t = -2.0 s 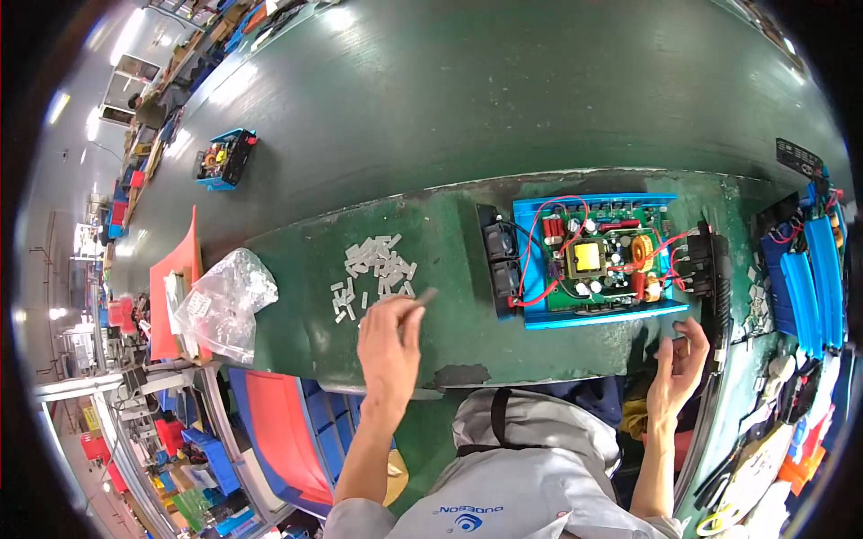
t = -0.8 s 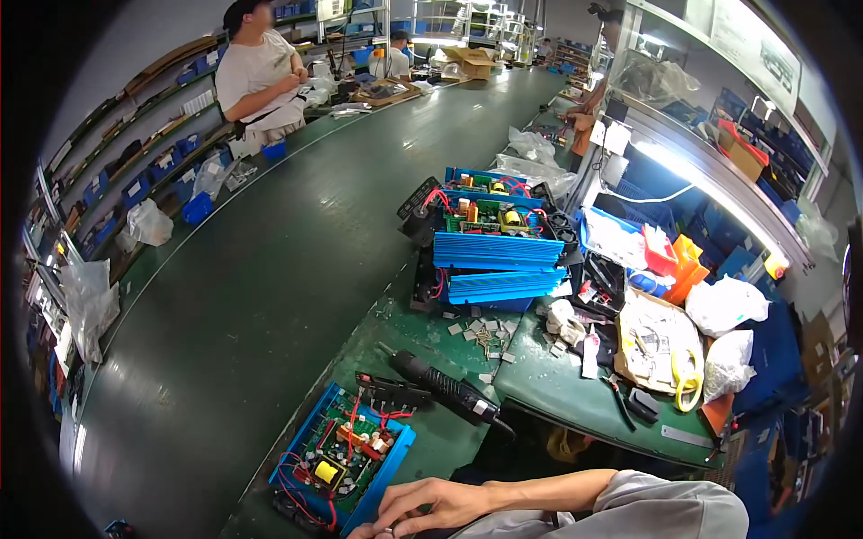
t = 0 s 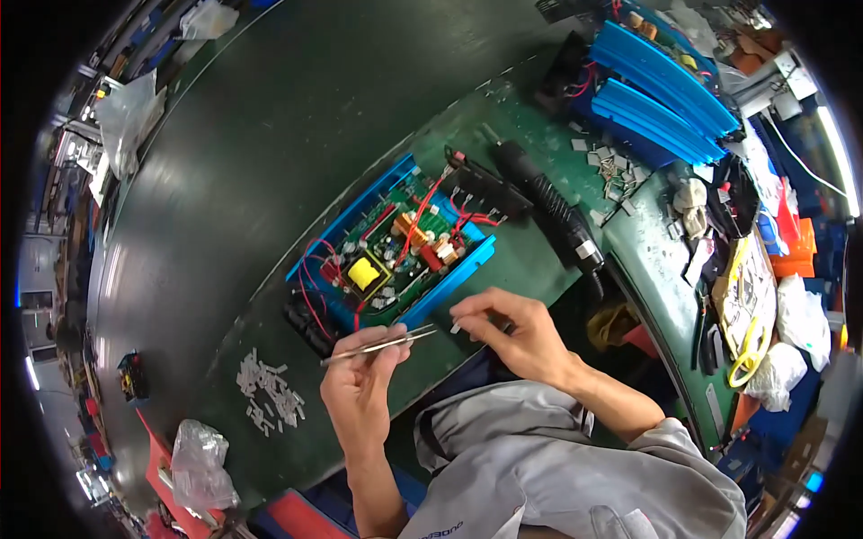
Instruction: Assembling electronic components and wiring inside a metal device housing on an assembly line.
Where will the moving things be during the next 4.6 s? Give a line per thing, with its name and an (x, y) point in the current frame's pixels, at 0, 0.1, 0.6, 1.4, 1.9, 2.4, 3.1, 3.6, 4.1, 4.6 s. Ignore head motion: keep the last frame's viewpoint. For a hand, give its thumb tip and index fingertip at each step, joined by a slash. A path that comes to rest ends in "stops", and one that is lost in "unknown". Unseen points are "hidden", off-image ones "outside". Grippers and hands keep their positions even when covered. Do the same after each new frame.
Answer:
black electric screwdriver: (546, 202) (546, 202) (533, 195) (489, 366) (466, 379) (476, 381) (474, 374) (481, 377) (474, 376) (473, 370)
metal tweezers: (379, 346) (379, 347) (355, 352) (338, 333) (332, 331) (343, 346) (337, 329) (332, 329) stops
small gray metal strip: (456, 327) (449, 329) (392, 319) (385, 312) (381, 309) (385, 308) (390, 307) stops
left hand: (387, 347)/(380, 333) (386, 347)/(380, 333) (367, 345)/(361, 338) (351, 320)/(345, 316) (340, 321)/(330, 316) (357, 328)/(351, 321) (351, 317)/(340, 309) stops
right hand: (460, 328)/(452, 315) (457, 327)/(449, 315) (545, 251)/(550, 231) (515, 416)/(516, 382) (492, 423)/(486, 379) (511, 375)/(479, 401) (508, 386)/(490, 386) (516, 386)/(492, 382) (507, 387)/(487, 379) (507, 371)/(485, 390)

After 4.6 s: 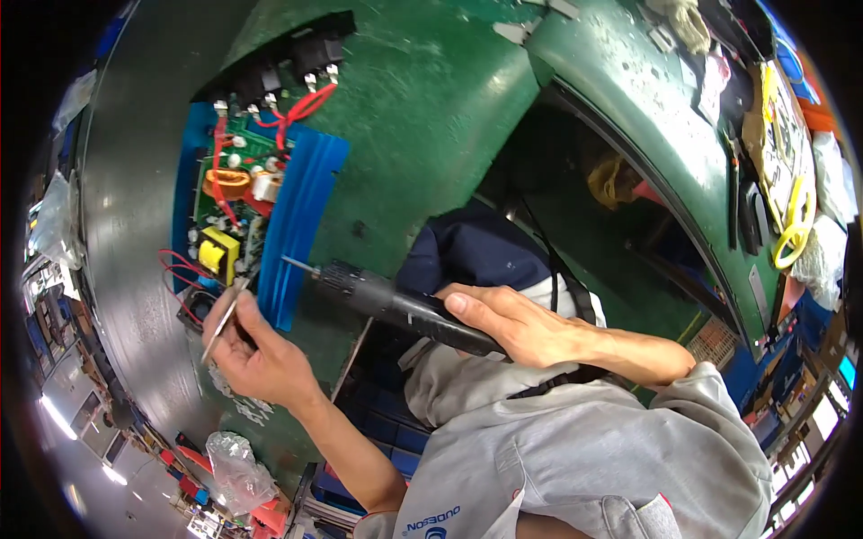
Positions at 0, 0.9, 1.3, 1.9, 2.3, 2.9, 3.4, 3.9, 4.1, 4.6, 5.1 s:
blue metal housing with circuit board: (256, 216) (256, 216) (256, 216) (256, 216) (256, 216) (275, 213) (253, 212) (253, 208) (255, 211) stops
black electric screwdriver: (405, 309) (439, 307) (445, 308) (413, 294) (434, 302) (430, 316) (442, 310) (441, 309) (441, 309) (528, 236) (424, 19)
metal tweezers: (222, 322) (265, 317) (255, 324) (270, 294) (284, 330) (303, 370) (287, 378) (322, 320) (328, 320) (246, 406) (262, 414)
left hand: (234, 297)/(225, 294) (273, 300)/(253, 303) (251, 322)/(255, 308) (269, 304)/(258, 298) (252, 357)/(246, 347) (302, 332)/(281, 330) (295, 329)/(265, 328) (312, 299)/(285, 271) (312, 300)/(287, 272) (240, 366)/(230, 357) (255, 401)/(252, 404)
right hand: (450, 300)/(441, 323) (481, 278)/(454, 335) (472, 290)/(463, 332) (459, 326)/(457, 339) (468, 337)/(468, 326) (464, 354)/(453, 344) (478, 350)/(469, 340) (498, 294)/(472, 338) (487, 303)/(472, 342) (570, 274)/(538, 276) (512, 75)/(505, 26)

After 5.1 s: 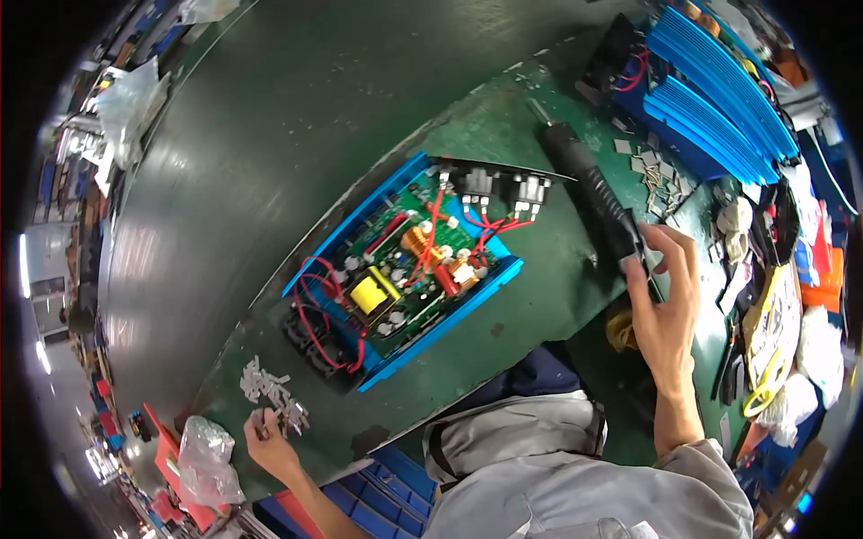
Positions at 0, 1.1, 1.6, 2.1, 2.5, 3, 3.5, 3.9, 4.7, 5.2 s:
black electric screwdriver: (597, 199) (600, 203) (600, 203) (600, 203) (600, 203) (598, 216) (510, 396) (476, 404) (489, 412) (494, 412)
metal tweezers: (264, 426) hidden (386, 394) (401, 377) (405, 375) (331, 370) (318, 358) (313, 359) (341, 368) (364, 374)
small gray metal strip: hidden hidden hidden (471, 370) (475, 367) (373, 343) (357, 332) hidden hidden (396, 343)
left hand: (263, 412)/(255, 412) (402, 383)/(427, 377) (380, 390)/(396, 371) (409, 380)/(402, 360) (413, 378)/(403, 363) (339, 363)/(335, 357) (331, 347)/(324, 336) (332, 347)/(324, 338) (358, 357)/(352, 360) (380, 361)/(368, 358)
right hand: (631, 266)/(642, 233) (450, 398)/(431, 369) (472, 373)/(460, 355) (486, 367)/(471, 352) (496, 362)/(483, 345) (594, 251)/(626, 209) (514, 440)/(515, 394) (489, 444)/(488, 392) (514, 396)/(482, 425) (532, 390)/(483, 431)

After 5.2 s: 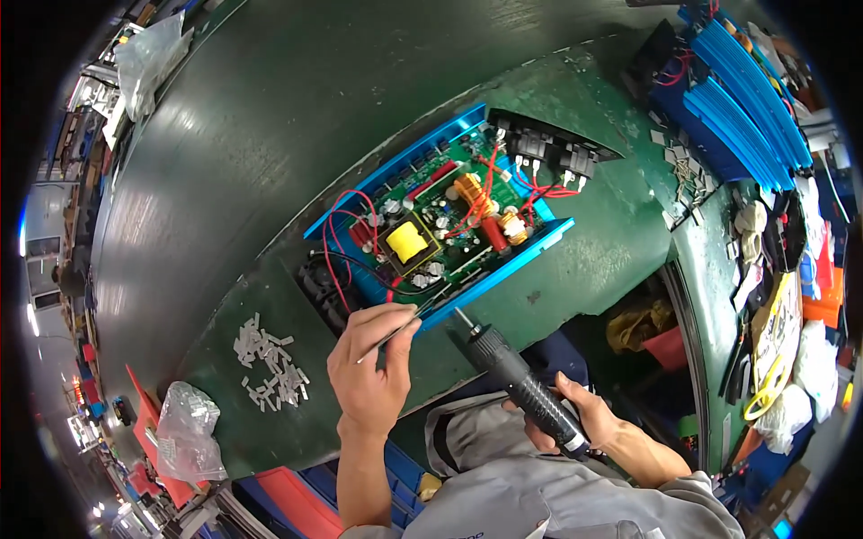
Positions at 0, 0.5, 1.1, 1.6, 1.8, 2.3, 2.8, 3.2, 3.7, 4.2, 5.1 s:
blue metal housing with circuit board: (438, 220) (439, 223) (437, 223) (435, 221) (446, 225) (475, 228) (475, 244) (475, 221) stops
black electric screwdriver: (523, 388) (516, 391) (516, 389) (542, 382) (608, 347) (674, 216) (657, 175) stops
metal tweezers: (391, 334) (427, 333) (417, 249) (410, 180) (407, 154) hidden hidden hidden hidden hidden (459, 320)
left hand: (410, 321)/(400, 315) (419, 337)/(419, 310) (426, 338)/(427, 309) (414, 299)/(412, 287) (407, 151)/(377, 168) (400, 198)/(383, 249) (444, 312)/(495, 318) (370, 388)/(407, 369) (292, 339)/(284, 334) (494, 328)/(498, 318) (473, 321)/(463, 302)
right hand: (558, 369)/(501, 412) (561, 389)/(511, 403) (550, 395)/(514, 413) (580, 379)/(532, 394) (627, 362)/(584, 347) (664, 263)/(690, 215) (623, 290)/(622, 262) (620, 268)/(622, 251) (593, 259)/(592, 241) (539, 312)/(534, 299) (542, 313)/(533, 295)

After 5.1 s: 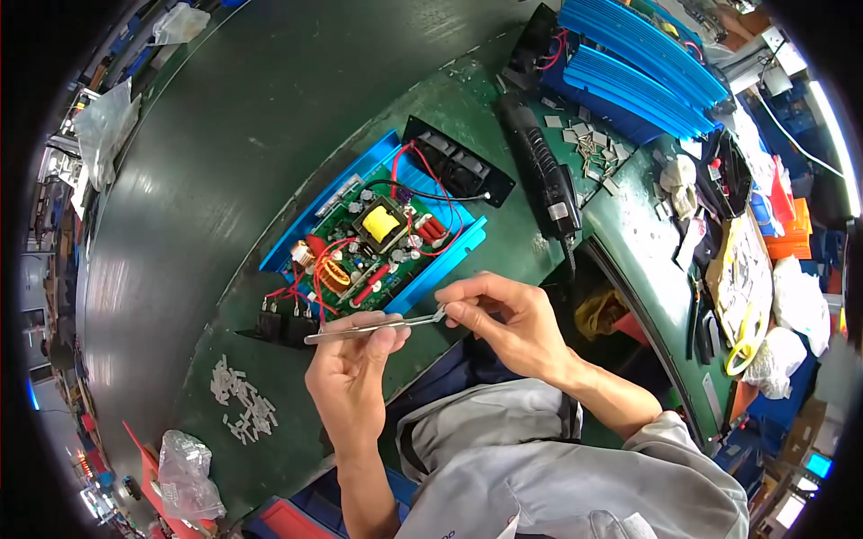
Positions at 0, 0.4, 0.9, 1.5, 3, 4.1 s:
black electric screwdriver: (541, 164) (548, 165) (549, 295) (491, 346) (513, 340) (508, 344)
metal tweezers: (371, 329) (325, 321) (349, 286) (349, 284) (386, 297) (400, 287)
small gray metal strip: (440, 313) (381, 298) (374, 265) (364, 265) hidden hidden
left hand: (381, 327)/(374, 313) (342, 311)/(329, 304) (350, 275)/(338, 267) (345, 270)/(332, 261) (402, 280)/(397, 267) (391, 297)/(389, 280)
right hand: (449, 310)/(440, 296) (549, 202)/(571, 168) (533, 365)/(535, 330) (498, 396)/(492, 357) (557, 327)/(510, 370) (553, 341)/(505, 380)

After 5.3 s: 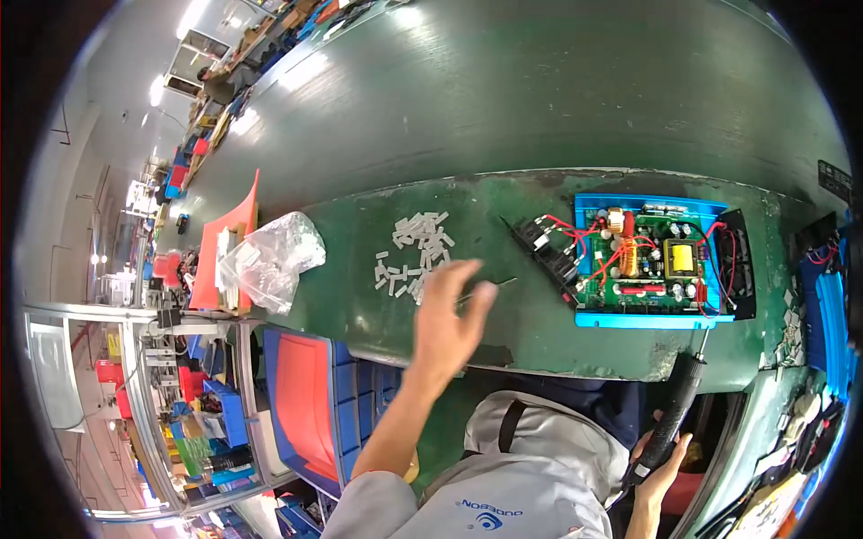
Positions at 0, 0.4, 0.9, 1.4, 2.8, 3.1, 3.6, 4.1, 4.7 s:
black electric screwdriver: (672, 411) (635, 406) (600, 397) (599, 394) (598, 395) (592, 405) (593, 418) (587, 391) (599, 373)
small gray metal strip: hidden hidden (550, 252) (605, 281) (598, 278) (604, 287) (614, 303) hidden hidden
left hand: (475, 285)/(466, 267) (354, 249)/(347, 245) (543, 242)/(545, 229) (594, 277)/(596, 268) (590, 271)/(595, 269) (590, 274)/(596, 270) (590, 303)/(604, 301) (588, 317)/(604, 302) (594, 313)/(602, 299)
right hand: (690, 435)/(655, 414) (651, 430)/(622, 416) (608, 429)/(603, 407) (609, 425)/(604, 403) (611, 424)/(602, 400) (616, 420)/(575, 419) (630, 422)/(565, 427) (605, 431)/(567, 433) (614, 423)/(579, 429)

